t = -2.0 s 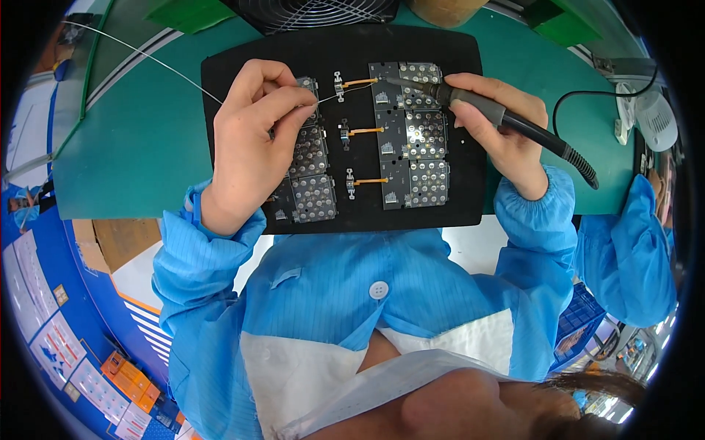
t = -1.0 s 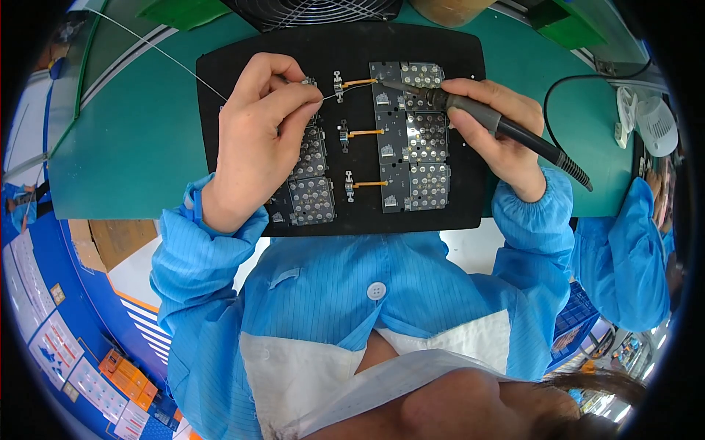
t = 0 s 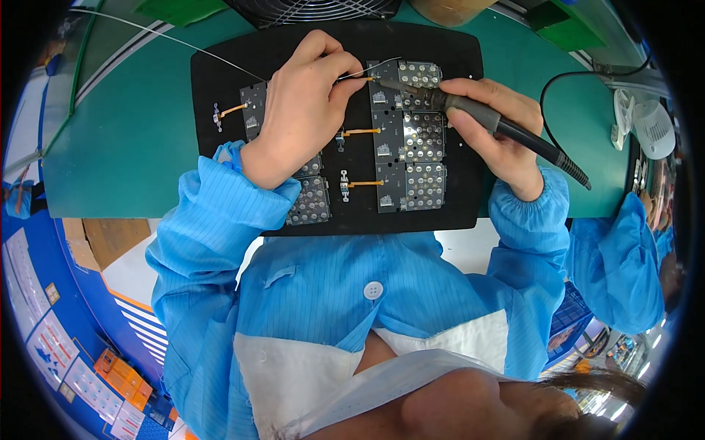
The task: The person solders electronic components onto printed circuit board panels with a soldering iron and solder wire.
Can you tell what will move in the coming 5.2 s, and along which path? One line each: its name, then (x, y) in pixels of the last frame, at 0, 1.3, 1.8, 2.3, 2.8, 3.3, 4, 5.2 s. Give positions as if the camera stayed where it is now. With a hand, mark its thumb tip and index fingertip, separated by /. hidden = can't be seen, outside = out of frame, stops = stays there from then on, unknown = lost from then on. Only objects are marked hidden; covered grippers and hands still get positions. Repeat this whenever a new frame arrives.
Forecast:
black and gray soldering iron: (488, 118) (490, 116) (490, 114) (554, 104) (532, 144) (481, 175) hidden (486, 174)
thin silver solder wire: (249, 73) (252, 76) (253, 75) (241, 77) (213, 123) (226, 131) (237, 123) (242, 111)
left hand: (354, 81)/(355, 68) (354, 77)/(355, 67) (355, 77)/(355, 68) (347, 76)/(351, 66) (316, 135)/(317, 129) (325, 142)/(324, 137) (349, 132)/(345, 127) (359, 121)/(360, 112)
right hand: (450, 115)/(448, 85) (450, 115)/(451, 86) (449, 114)/(450, 85) (522, 87)/(531, 60) (497, 126)/(509, 99) (447, 170)/(450, 143) unknown

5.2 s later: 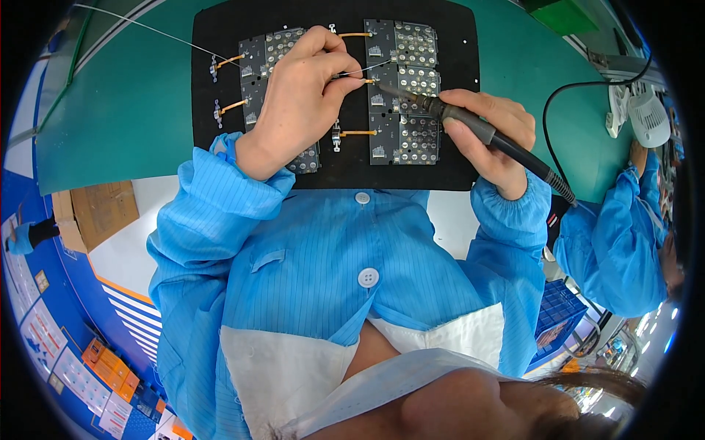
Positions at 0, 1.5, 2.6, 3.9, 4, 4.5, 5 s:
black and gray soldering iron: (481, 129) (544, 88) (474, 188) stops
thin silver solder wire: (237, 65) (225, 72) (234, 108) (249, 86) stops
left hand: (352, 80)/(354, 70) (335, 76)/(337, 66) (327, 144)/(327, 136) (360, 125)/(357, 118) stops
right hand: (443, 124)/(447, 96) (506, 69)/(519, 43) (440, 180)/(446, 153) stops

